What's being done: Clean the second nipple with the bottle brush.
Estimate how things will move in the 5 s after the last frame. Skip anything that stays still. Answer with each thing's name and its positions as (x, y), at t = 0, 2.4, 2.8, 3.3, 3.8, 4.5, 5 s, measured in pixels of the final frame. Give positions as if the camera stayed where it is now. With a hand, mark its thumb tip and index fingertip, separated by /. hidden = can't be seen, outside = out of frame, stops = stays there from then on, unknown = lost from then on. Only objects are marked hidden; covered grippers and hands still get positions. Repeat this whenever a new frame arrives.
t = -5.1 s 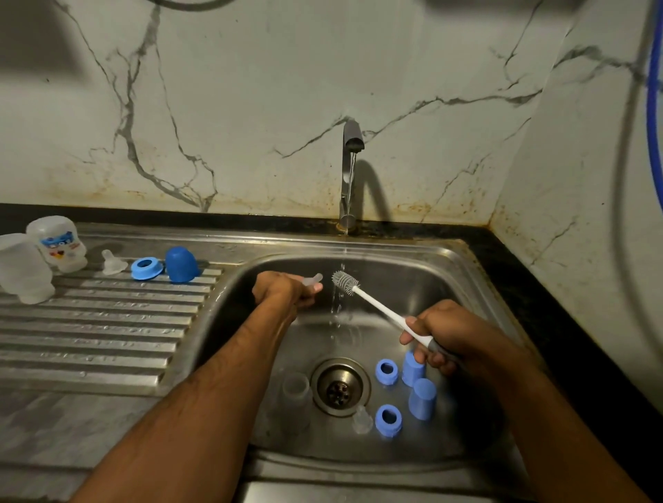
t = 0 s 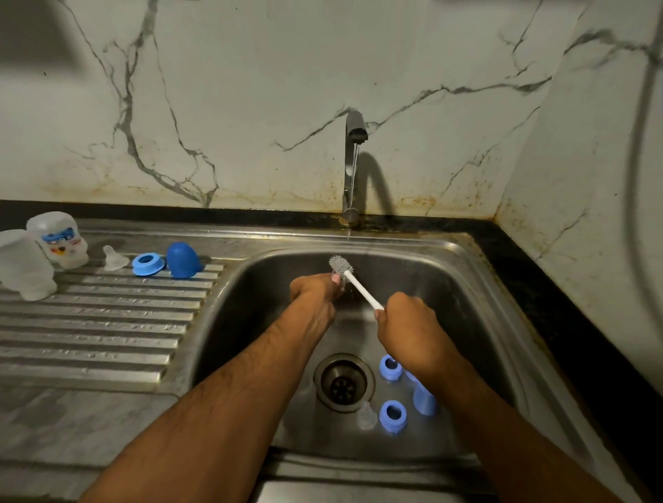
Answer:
white bottle brush with grey bristles: (367, 296) (361, 306) (389, 295) (392, 295) (391, 296) (390, 296) (388, 302)
clear bottle nipple: (340, 281) (320, 284) (340, 286) (346, 284) (348, 288) (342, 280) (346, 283)
left hand: (336, 286)/(337, 277) (323, 275)/(321, 273) (334, 281)/(337, 277) (352, 284)/(352, 280) (348, 289)/(350, 281) (346, 291)/(350, 281) (349, 286)/(351, 282)
right hand: (377, 310)/(386, 323) (374, 318)/(379, 337) (400, 306)/(407, 327) (404, 306)/(408, 326) (402, 307)/(407, 327) (403, 308)/(407, 328) (401, 315)/(405, 331)

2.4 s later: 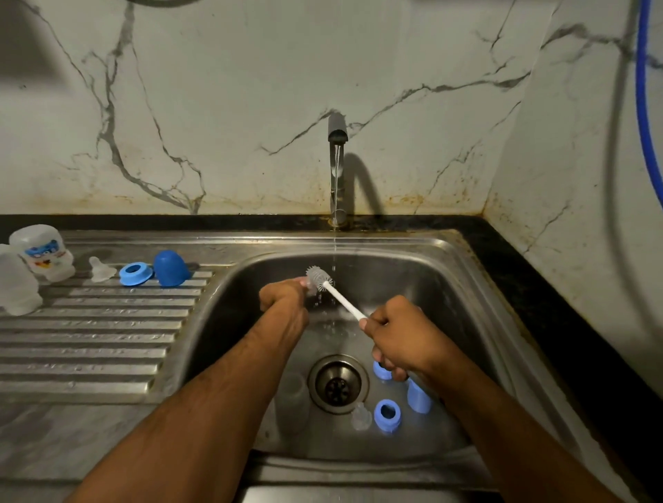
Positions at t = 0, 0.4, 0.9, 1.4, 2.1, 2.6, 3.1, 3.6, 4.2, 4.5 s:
white bottle brush with grey bristles: (349, 307) (378, 295) (380, 295) (380, 296) (379, 296) (376, 302) (366, 308) (334, 310) (133, 342) (105, 336)
clear bottle nipple: (310, 286) (330, 288) (336, 285) (338, 289) (331, 282) (336, 285) (326, 287) (276, 268) (90, 298) (81, 297)
left hand: (313, 278)/(311, 276) (324, 283)/(327, 278) (342, 286)/(342, 281) (338, 290)/(340, 282) (336, 292)/(339, 283) (339, 288)/(341, 283) (329, 289)/(323, 282) (272, 265)/(270, 261) (67, 304)/(55, 288) (49, 297)/(47, 283)
right hand: (362, 318)/(368, 338) (389, 305)/(396, 326) (393, 305)/(398, 325) (391, 306)/(396, 326) (392, 307)/(396, 328) (391, 314)/(394, 330) (383, 319)/(390, 341) (354, 326)/(360, 355) (161, 356)/(168, 388) (126, 347)/(141, 371)

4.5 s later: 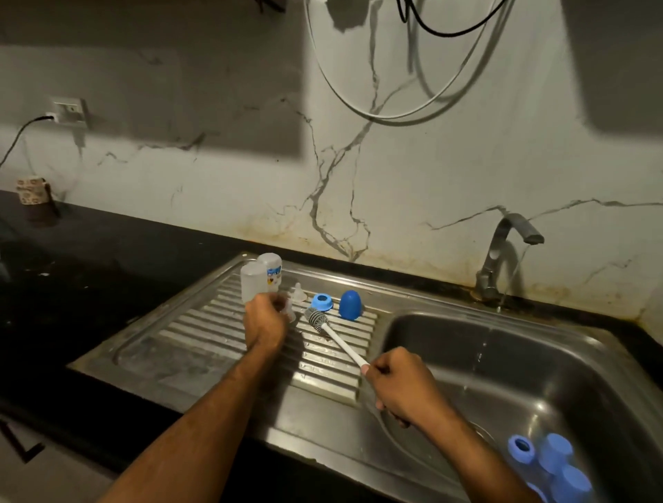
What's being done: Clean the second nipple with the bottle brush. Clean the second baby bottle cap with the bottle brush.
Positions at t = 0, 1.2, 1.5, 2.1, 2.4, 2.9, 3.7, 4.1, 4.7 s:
white bottle brush with grey bristles: (348, 349) (382, 342) (446, 354) (581, 398) (595, 401) (591, 404) (547, 385) (538, 374) (533, 377)
clear bottle nipple: (288, 311) (293, 298) (287, 312) stops
light blue bottle screw ring: (521, 449) (521, 449) (521, 449) (521, 449) (521, 449) (524, 453) (482, 366) (481, 359) (458, 347)
left hand: (288, 308)/(286, 298) (299, 301)/(291, 283) (357, 306)/(351, 285) (497, 376)/(492, 361) (524, 422)/(520, 410) (540, 461)/(520, 436) (487, 370)/(479, 365) (481, 353)/(477, 354) (452, 335)/(455, 344)
right hand: (362, 362)/(368, 382) (398, 357)/(400, 375) (461, 369)/(467, 395) (606, 421)/(623, 456) (618, 422)/(629, 452) (611, 421)/(622, 445) (563, 400)/(583, 424) (557, 387)/(575, 412) (559, 381)/(568, 390)

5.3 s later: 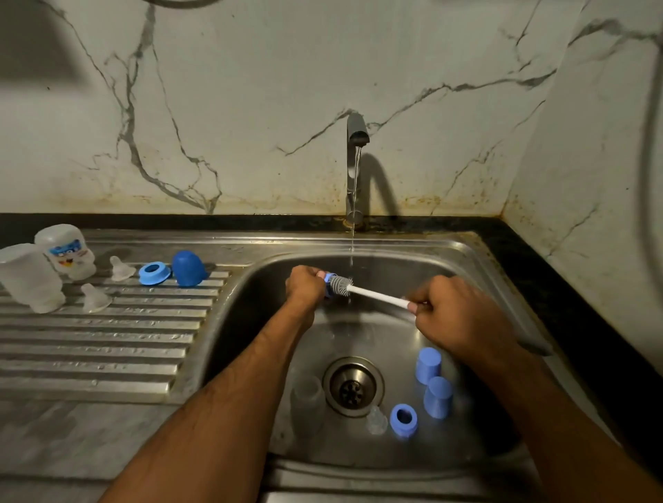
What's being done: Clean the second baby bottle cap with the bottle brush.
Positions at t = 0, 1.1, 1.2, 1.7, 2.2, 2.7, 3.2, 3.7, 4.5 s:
white bottle brush with grey bristles: (386, 299) (390, 297) (396, 291) (395, 300) (395, 296) (401, 299) (406, 299) (388, 300) (381, 302)
light blue bottle screw ring: (329, 284) (329, 276) (337, 278) (337, 276) (336, 279) (344, 283) (330, 289) (336, 288) (321, 283)
left hand: (321, 274)/(327, 277) (321, 269)/(329, 273) (328, 272)/(335, 274) (328, 267)/(332, 269) (327, 271)/(334, 274) (334, 272)/(342, 276) (327, 284)/(316, 277) (336, 298)/(344, 285) (325, 286)/(326, 274)
right hand: (411, 298)/(414, 297) (411, 302)/(413, 300) (420, 297)/(420, 293) (420, 300)/(419, 299) (420, 300)/(420, 299) (426, 300)/(424, 299) (430, 307)/(426, 310) (408, 305)/(406, 303) (400, 309)/(399, 304)

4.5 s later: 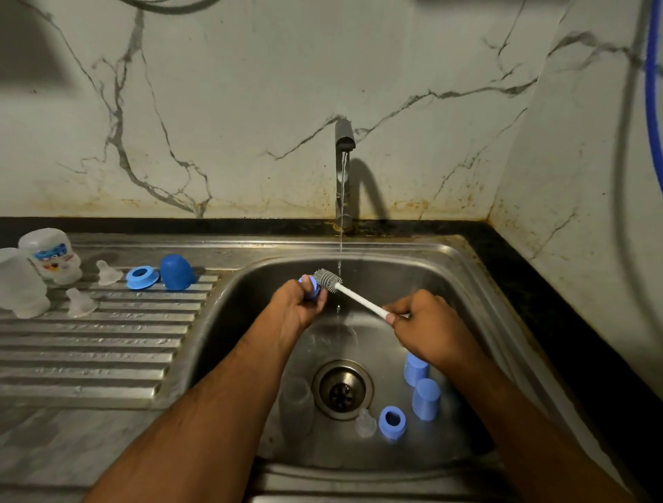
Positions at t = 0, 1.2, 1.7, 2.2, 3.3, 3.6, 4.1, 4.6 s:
white bottle brush with grey bristles: (369, 305) (366, 296) (369, 297) (371, 296) (370, 305) (375, 301) (383, 300) (373, 304)
light blue bottle screw ring: (310, 286) (331, 290) (326, 286) (335, 289) (313, 286) (337, 296) (327, 290) (324, 288)
left hand: (315, 290)/(316, 277) (327, 299)/(333, 284) (325, 289)/(330, 280) (333, 293)/(340, 281) (314, 296)/(321, 280) (334, 299)/(344, 291) (313, 293)/(330, 285) (320, 295)/(331, 285)
right hand: (387, 311)/(386, 307) (385, 306)/(383, 304) (387, 305)/(384, 303) (386, 304)/(385, 302) (387, 311)/(384, 311) (391, 308)/(391, 306) (402, 306)/(399, 302) (393, 312)/(392, 308)

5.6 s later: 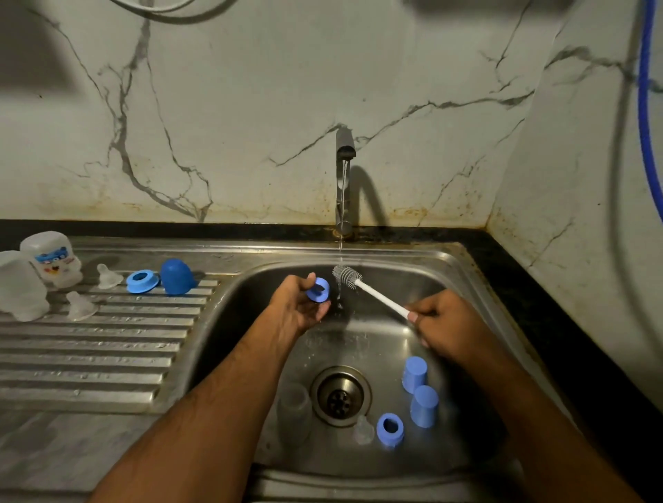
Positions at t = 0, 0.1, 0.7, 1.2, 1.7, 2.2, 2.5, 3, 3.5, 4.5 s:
white bottle brush with grey bristles: (387, 302) (386, 301) (380, 309) (378, 302) (378, 305) (377, 307) (373, 302) (399, 301) (406, 299) (409, 297)
light blue bottle screw ring: (318, 289) (315, 289) (333, 286) (336, 281) (329, 278) (335, 285) (330, 278) (328, 292) (333, 294) (347, 290)
left hand: (319, 285)/(324, 283) (318, 282)/(322, 286) (330, 292)/(336, 289) (332, 295)/(339, 289) (324, 295)/(333, 287) (327, 302)/(337, 294) (324, 297)/(333, 286) (317, 303)/(328, 291) (326, 297)/(331, 285) (337, 289)/(343, 289)
right hand: (409, 312)/(406, 310) (410, 311)/(407, 310) (395, 319)/(401, 316) (399, 316)/(404, 317) (400, 318)/(409, 327) (396, 312)/(403, 318) (395, 311)/(402, 320) (424, 312)/(431, 329) (427, 311)/(430, 325) (428, 310)/(431, 324)

